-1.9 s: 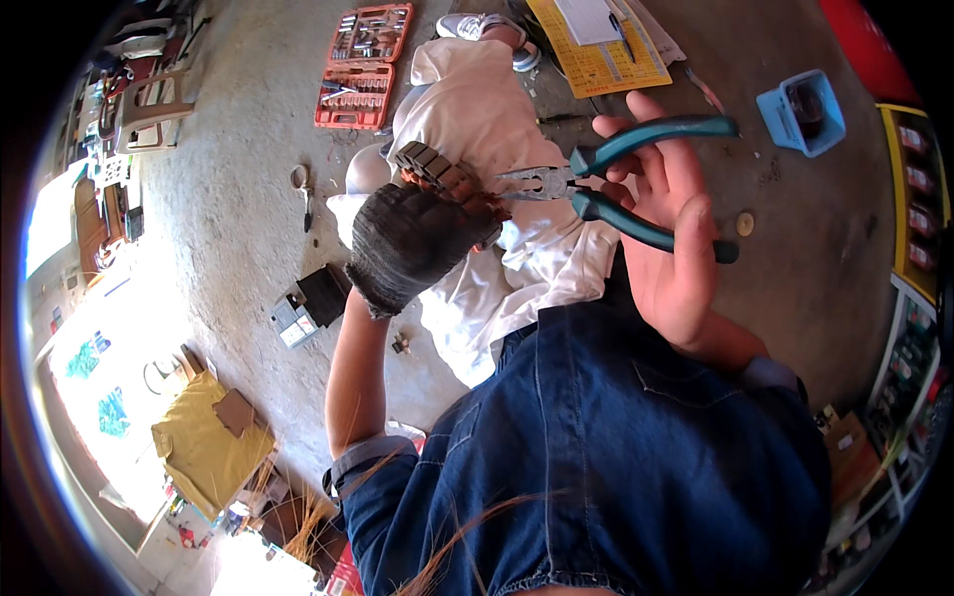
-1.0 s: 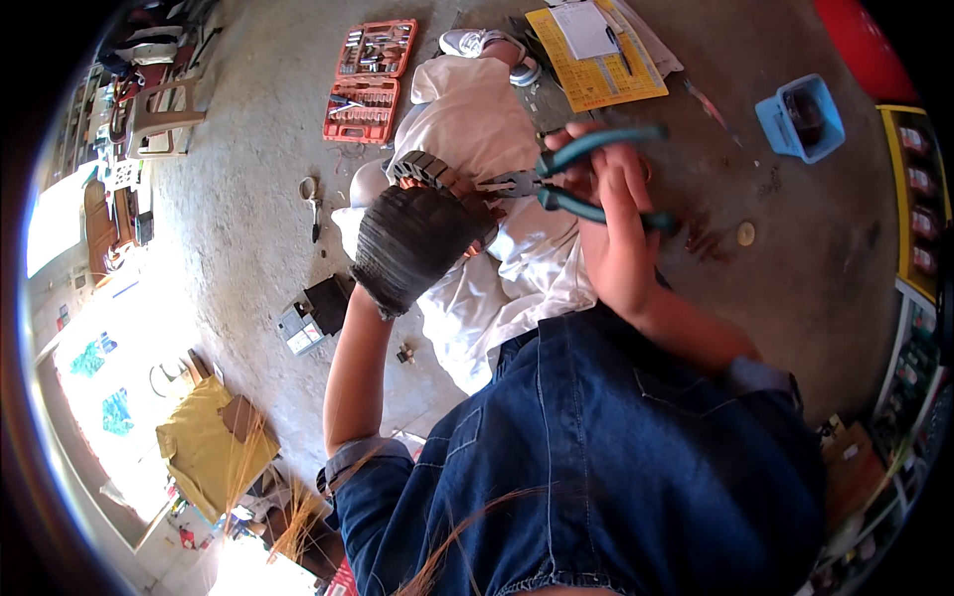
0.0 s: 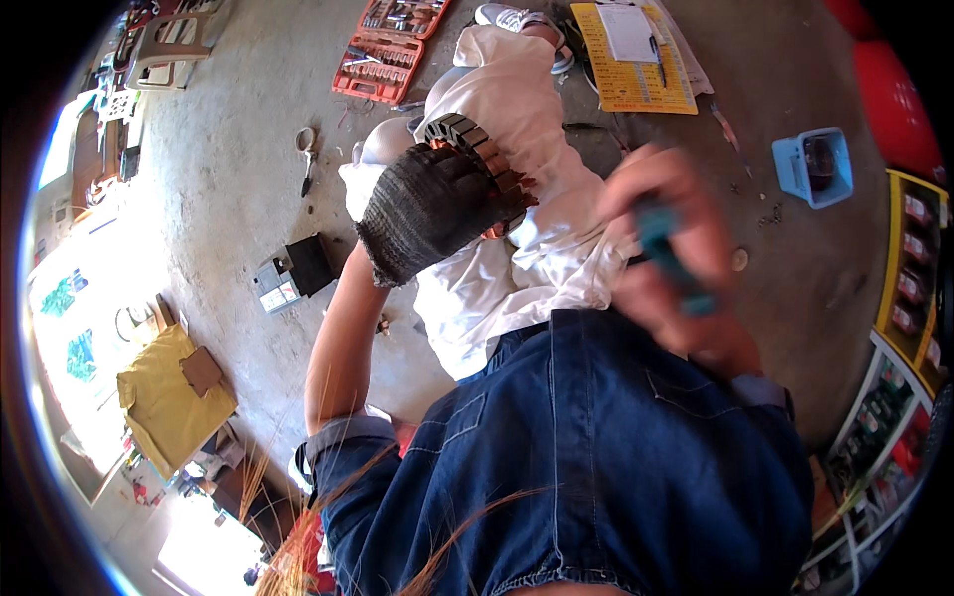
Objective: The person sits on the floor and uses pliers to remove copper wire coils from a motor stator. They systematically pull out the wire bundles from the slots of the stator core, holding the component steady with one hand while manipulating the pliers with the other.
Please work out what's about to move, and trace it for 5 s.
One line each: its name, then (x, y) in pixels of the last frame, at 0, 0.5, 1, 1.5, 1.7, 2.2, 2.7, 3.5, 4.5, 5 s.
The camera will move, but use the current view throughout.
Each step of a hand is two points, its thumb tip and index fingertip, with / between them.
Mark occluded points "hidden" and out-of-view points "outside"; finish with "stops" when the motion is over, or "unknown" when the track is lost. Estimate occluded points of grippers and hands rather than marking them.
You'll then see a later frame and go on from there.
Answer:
motor stator with copper coils: (474, 164) (475, 155) (473, 164) (474, 172) (478, 187) (488, 195) (490, 197) (470, 202) (488, 181) (484, 170)
green-handled pliers: (659, 247) (482, 298) (482, 298) (482, 298) (482, 298) (482, 298) (482, 298) (482, 298) (482, 298) (495, 300)
left hand: (486, 216)/(513, 192) (501, 235)/(521, 204) (499, 254)/(518, 230) (511, 257)/(516, 222) (534, 266)/(519, 232) (533, 285)/(540, 253) (527, 279)/(516, 272) (452, 234)/(448, 214) (518, 242)/(510, 214) (513, 212)/(508, 188)
right hand: (618, 304)/(600, 209) (470, 190)/(481, 138) (477, 166)/(453, 124) (483, 167)/(459, 123) (489, 167)/(464, 123) (510, 182)/(485, 137) (501, 181)/(478, 135) (433, 144)/(449, 128) (521, 259)/(541, 196) (515, 314)/(522, 297)

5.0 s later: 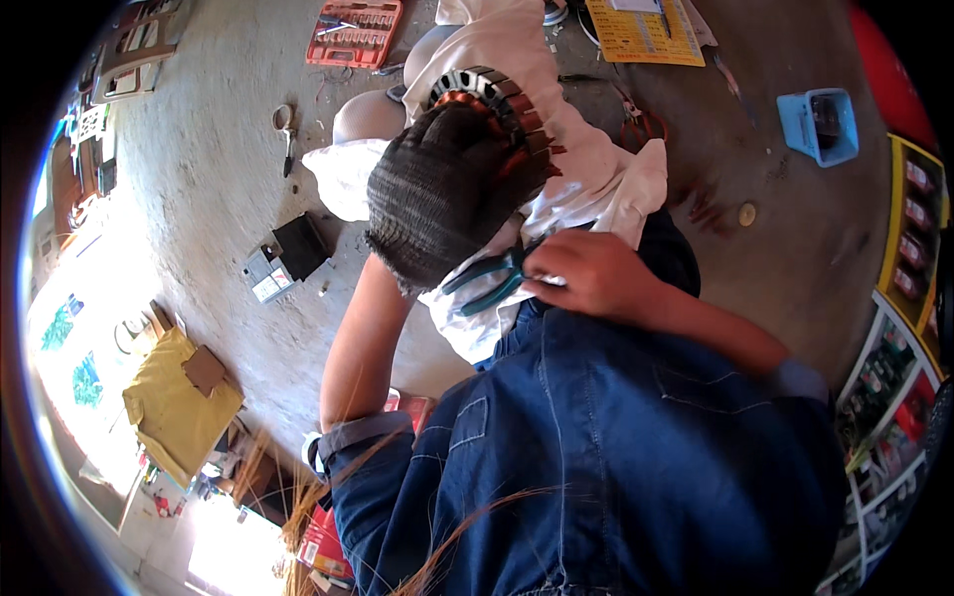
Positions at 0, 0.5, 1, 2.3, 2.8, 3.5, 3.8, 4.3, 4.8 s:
motor stator with copper coils: (489, 131) (503, 150) (504, 140) (471, 131) (473, 136) (497, 148) (490, 145) (468, 139) (443, 126)
green-handled pliers: (504, 271) (546, 251) (559, 273) (703, 207) (683, 141) (679, 118) (684, 112) (686, 114) (675, 126)
left hand: (527, 177)/(519, 151) (506, 186)/(488, 144) (488, 110)/(498, 105) (512, 164)/(465, 118) (520, 184)/(469, 139) (600, 250)/(572, 218) (604, 192)/(567, 152) (563, 174)/(530, 133) (521, 197)/(451, 150)
right hand: (532, 287)/(538, 269) (496, 281)/(486, 267) (573, 310)/(554, 292) (721, 245)/(706, 250) (725, 158)/(731, 157) (704, 112)/(661, 116) (710, 99)/(684, 124) (701, 91)/(692, 131) (694, 104)/(681, 137)

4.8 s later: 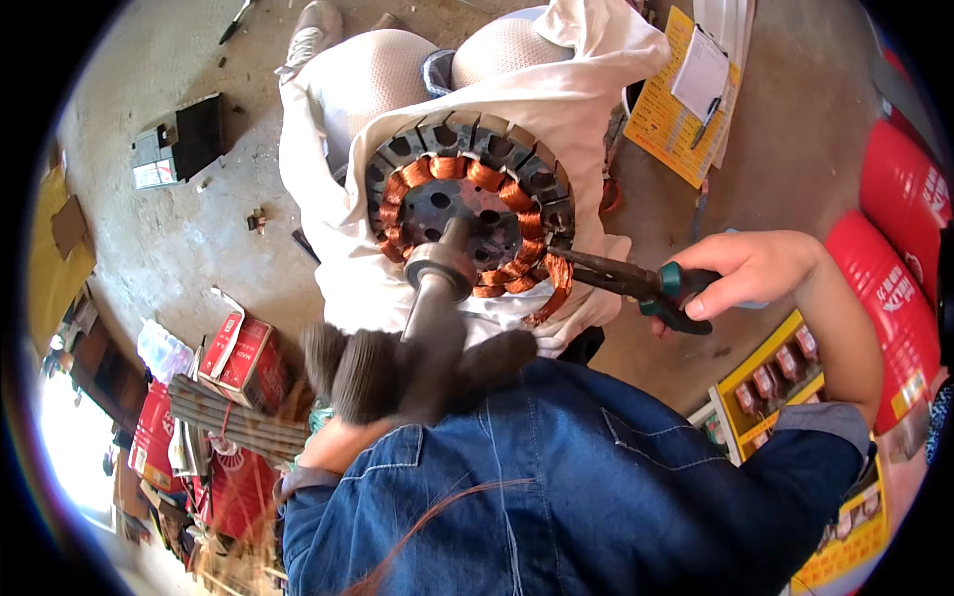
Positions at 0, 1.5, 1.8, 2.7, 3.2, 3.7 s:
motor stator with copper coils: (470, 206) (479, 204) (467, 204) (454, 186) (466, 187) (454, 186)
green-handled pliers: (656, 286) (544, 310) (527, 310) stops
left hand: (509, 344)/(479, 289) (512, 315)/(494, 290) (489, 316)/(491, 287) (476, 293)/(489, 249) (471, 293)/(490, 251) (468, 260)/(482, 220)
right hand: (694, 325)/(659, 322) (551, 331)/(569, 272) (526, 291)/(532, 241) (517, 286)/(515, 223) (514, 277)/(528, 132) (510, 253)/(519, 149)

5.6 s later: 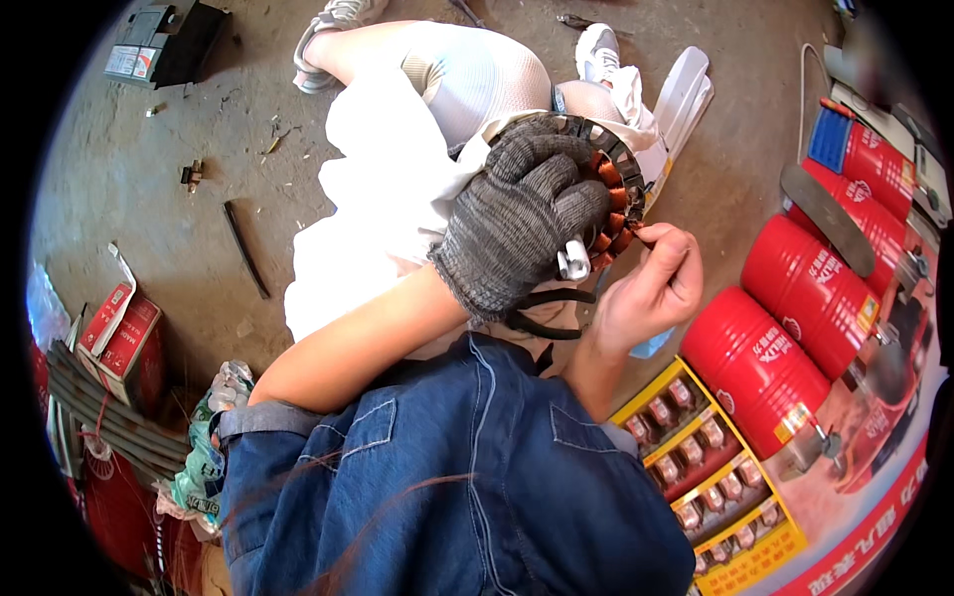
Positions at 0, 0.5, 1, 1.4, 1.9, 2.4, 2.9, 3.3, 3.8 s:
motor stator with copper coils: (593, 191) (589, 200) (594, 190) (597, 195) (589, 196) (546, 220) (532, 209) (550, 223) (555, 252)
left hand: (577, 232)/(601, 201) (589, 256)/(607, 202) (586, 240)/(606, 196) (588, 242)/(608, 202) (577, 245)/(598, 202) (526, 239)/(546, 210) (518, 207)/(506, 153) (532, 224)/(526, 167) (538, 254)/(537, 201)
right hand: (680, 227)/(652, 228) (663, 226)/(646, 237) (671, 212)/(653, 220) (671, 202)/(652, 213) (647, 215)/(639, 225) (602, 246)/(600, 226) (569, 230)/(552, 219) (590, 249)/(563, 237) (596, 301)/(568, 300)

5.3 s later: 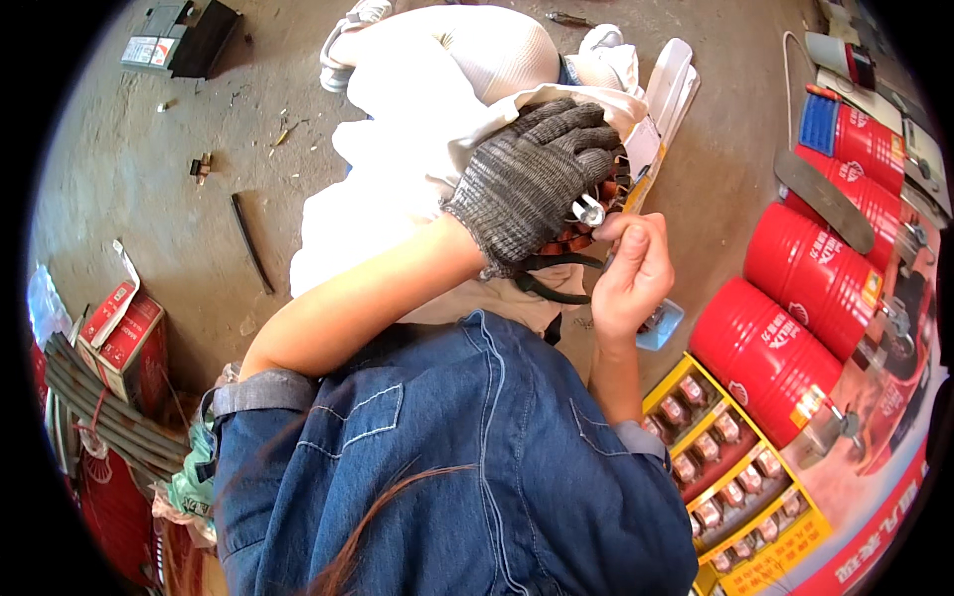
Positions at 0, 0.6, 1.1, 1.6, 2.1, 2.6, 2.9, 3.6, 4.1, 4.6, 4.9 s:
motor stator with copper coils: (584, 194) (571, 201) (562, 202) (553, 231) (532, 247) (518, 256) (520, 256) (527, 251) (529, 260) (542, 190) (537, 188)
green-handled pliers: (540, 276) (540, 276) (540, 276) (540, 276) (540, 276) (540, 276) (540, 276) (540, 276) (540, 276) (517, 266) (520, 269)
left hand: (594, 206)/(612, 165) (567, 229)/(599, 192) (557, 226)/(611, 203) (574, 258)/(575, 209) (509, 290)/(511, 230) (504, 300)/(505, 241) (509, 306)/(514, 245) (515, 283)/(510, 210) (527, 293)/(544, 232) (545, 186)/(522, 147) (536, 170)/(512, 139)
right hand: (633, 218)/(609, 235) (630, 249)/(593, 256) (587, 243)/(561, 243) (556, 268)/(525, 257) (571, 266)/(547, 325) (529, 304)/(502, 313) (512, 310)/(514, 293) (547, 288)/(521, 321) (564, 296)/(529, 304) (505, 304)/(530, 272) (534, 293)/(553, 268)

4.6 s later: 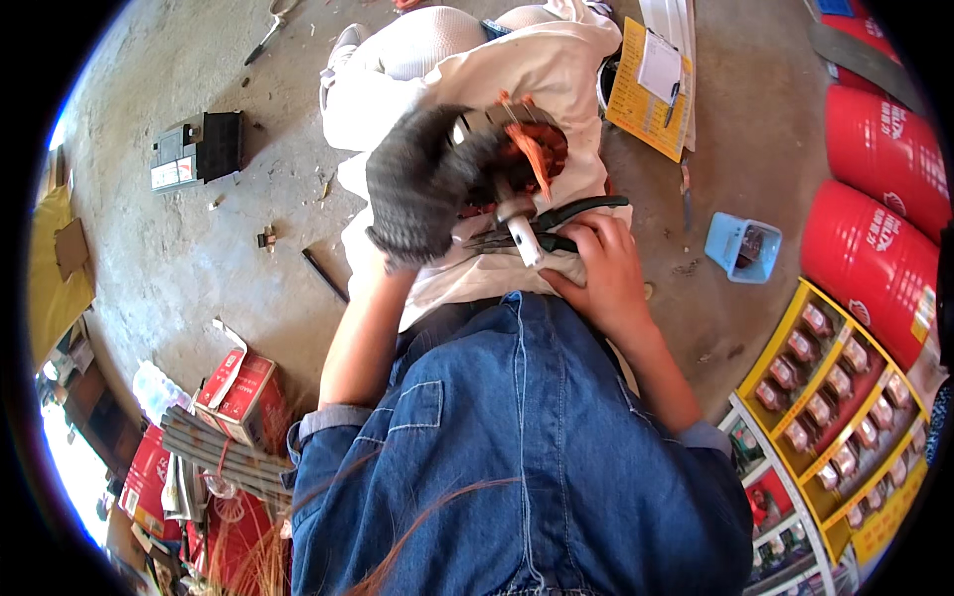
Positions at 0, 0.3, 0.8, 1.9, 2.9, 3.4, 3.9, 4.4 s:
motor stator with copper coils: (510, 149) (513, 149) (515, 158) (547, 232) (560, 221) (569, 222) (563, 231) (550, 235)
green-handled pliers: (552, 231) (553, 233) (622, 264) (632, 183) (664, 218) (610, 232) (562, 246) (532, 238)
left hand: (504, 144)/(476, 119) (497, 133)/(472, 115) (510, 159)/(484, 132) (537, 282)/(528, 217) (564, 255)/(542, 197) (578, 267)/(557, 203) (577, 270)/(564, 204) (570, 266)/(551, 184)
right hand: (555, 272)/(565, 232) (580, 253)/(585, 221) (646, 293)/(650, 274) (644, 166)/(633, 140) (881, 377)/(819, 61) (820, 327)/(726, 20) (639, 286)/(668, 39) (563, 228)/(576, 53)

